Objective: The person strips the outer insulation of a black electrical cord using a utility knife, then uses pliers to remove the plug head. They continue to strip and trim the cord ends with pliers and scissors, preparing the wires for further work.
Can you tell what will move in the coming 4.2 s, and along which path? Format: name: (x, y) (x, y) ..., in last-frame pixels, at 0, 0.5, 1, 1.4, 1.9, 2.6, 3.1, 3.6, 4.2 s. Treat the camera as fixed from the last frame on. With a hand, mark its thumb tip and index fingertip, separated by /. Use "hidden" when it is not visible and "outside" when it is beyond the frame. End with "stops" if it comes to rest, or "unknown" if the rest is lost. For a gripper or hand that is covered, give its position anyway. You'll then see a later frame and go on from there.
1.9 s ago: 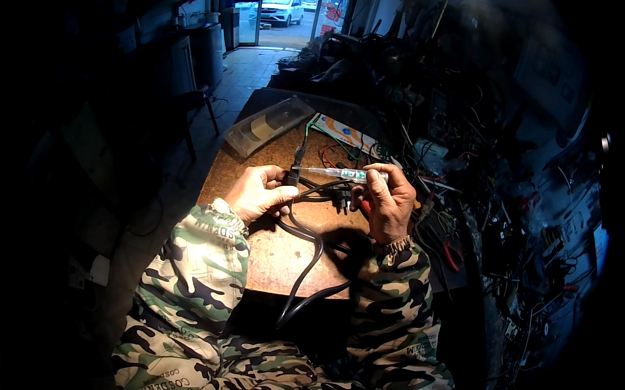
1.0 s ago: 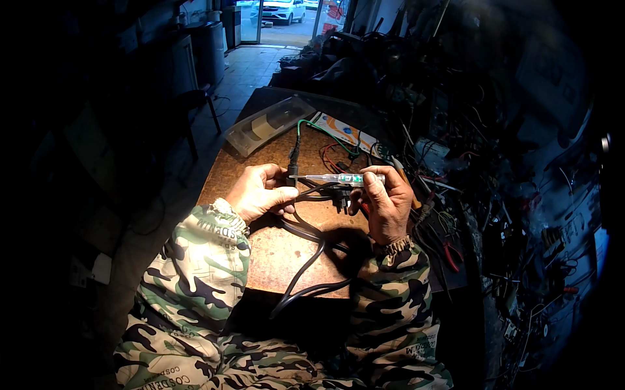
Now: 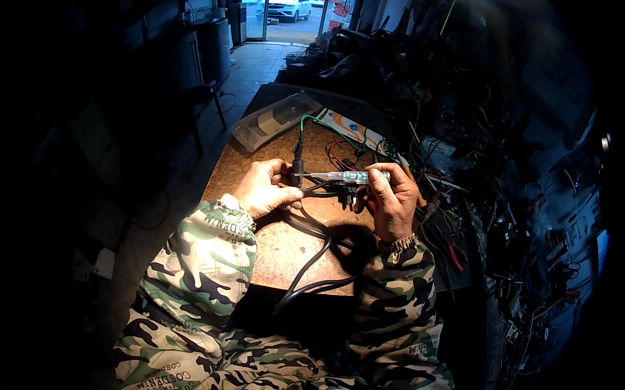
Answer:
clear voltage tester screwdriver: (345, 176) (343, 180) (340, 182) (336, 188) (335, 195) (337, 191) (340, 187) (344, 183) (345, 182)
left hand: (301, 192)/(298, 177) (300, 191)/(297, 175) (297, 166)/(295, 176) (300, 168)/(295, 176) (295, 161)/(288, 174) (299, 165)/(293, 176) (300, 166)/(294, 176) (299, 167)/(293, 177) (301, 200)/(301, 175)
right hand: (374, 171)/(367, 171) (369, 174)/(363, 174) (367, 174)/(362, 175) (361, 178)/(357, 179) (350, 183)/(349, 188) (358, 179)/(354, 182) (364, 177)/(360, 178) (371, 173)/(365, 174) (370, 173)/(365, 173)

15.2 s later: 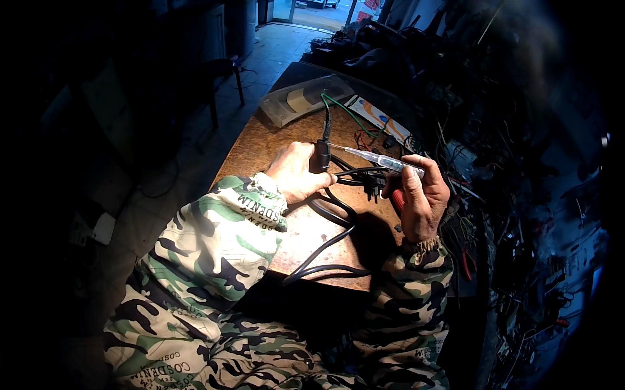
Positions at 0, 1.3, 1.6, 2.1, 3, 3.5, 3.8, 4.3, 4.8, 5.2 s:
clear voltage tester screwdriver: (380, 160) (383, 164) (381, 162) (374, 163) (375, 167) (376, 170) (397, 169) (363, 198) stops
black power cord: (347, 209) (351, 212) (348, 211) (347, 209) (347, 209) (349, 210) (350, 211) (327, 199) (334, 210) (331, 207)
green jumper wire with clips: (345, 108) (352, 113) (349, 111) (343, 112) (345, 111) (349, 113) (360, 108) (352, 94) (369, 101) (367, 100)
left hand: (334, 179)/(317, 172) (335, 181)/(317, 171) (334, 178)/(314, 171) (337, 178)/(315, 169) (337, 178)/(316, 168) (335, 176)/(320, 166) (329, 171)/(320, 160) (316, 157)/(310, 151) (319, 168)/(311, 165) (317, 164)/(306, 163)
right hand: (405, 169)/(403, 158) (405, 168)/(400, 160) (403, 168)/(399, 159) (407, 167)/(400, 161) (404, 169)/(399, 161) (402, 170)/(396, 163) (420, 165)/(414, 164) (416, 146)/(417, 152) (455, 118)/(462, 124) (445, 114)/(445, 125)

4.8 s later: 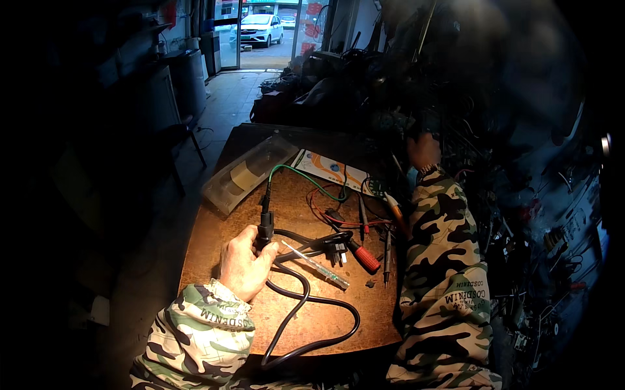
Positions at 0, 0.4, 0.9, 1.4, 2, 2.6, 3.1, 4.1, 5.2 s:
black power cord: (301, 279) (296, 276) (294, 271) (293, 263) (286, 264) (296, 288) (351, 294) (351, 294) (313, 262)
green jumper wire with clips: (301, 174) (299, 173) (301, 172) (303, 176) (291, 179) (309, 222) (309, 222) (315, 228) (265, 196)
tape-wrapped probe with cable: hidden hidden (423, 242) (422, 247) (402, 260) (375, 279) (388, 281) (378, 280) hidden
left hand: (274, 245)/(265, 243) (271, 242)/(261, 242) (266, 231)/(260, 227) (261, 228)/(254, 223) (260, 230)/(249, 224) (309, 257)/(300, 256) (361, 251)/(355, 258) (372, 249)/(369, 258) (252, 236)/(223, 252)
right hand: (408, 139)/(417, 143) (395, 142)/(399, 152) (468, 181)/(471, 183) (412, 267)/(426, 269) (400, 285)/(407, 288) (376, 300)/(381, 307) (396, 306)/(396, 311) (387, 306)/(389, 313) (345, 217)/(352, 218)

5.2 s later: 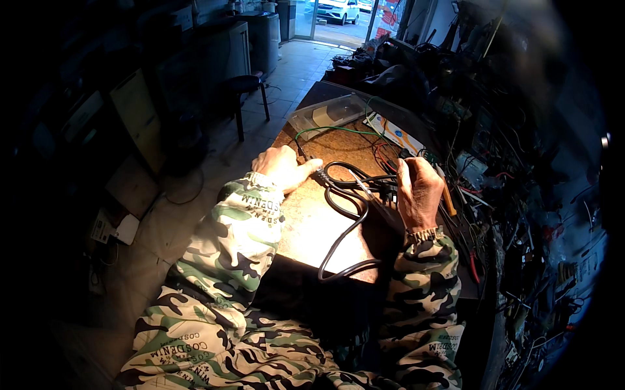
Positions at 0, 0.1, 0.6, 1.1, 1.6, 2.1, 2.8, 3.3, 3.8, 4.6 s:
clear voltage tester screwdriver: (363, 187) (363, 187) (363, 187) (363, 187) (363, 187) (363, 187) (363, 187) (363, 187) (374, 195) hidden
black power cord: (358, 202) (352, 203) (339, 205) (335, 229) (346, 220) (346, 219) (347, 217) (343, 215) (352, 218) (353, 217)
green jumper wire with clips: (338, 129) (330, 130) (401, 118) (428, 159) (427, 158) (425, 155) (439, 160) (423, 162) stops
left hand: (315, 163)/(283, 174) (319, 168)/(286, 172) (353, 150)/(351, 136) (374, 179)/(376, 165) (378, 179)/(379, 167) (380, 176)/(375, 167) (359, 157)/(353, 154) (340, 151)/(339, 135) (349, 154)/(348, 142) (344, 150)/(337, 143)
right hand: (397, 162)/(402, 165) (392, 164)/(396, 167) (419, 161)/(413, 166) (393, 166)/(389, 172) (401, 163)/(399, 172) (401, 161)/(399, 169) (431, 161)/(427, 174) (421, 168)/(422, 176) (380, 204)/(391, 204) (525, 231)/(530, 233)

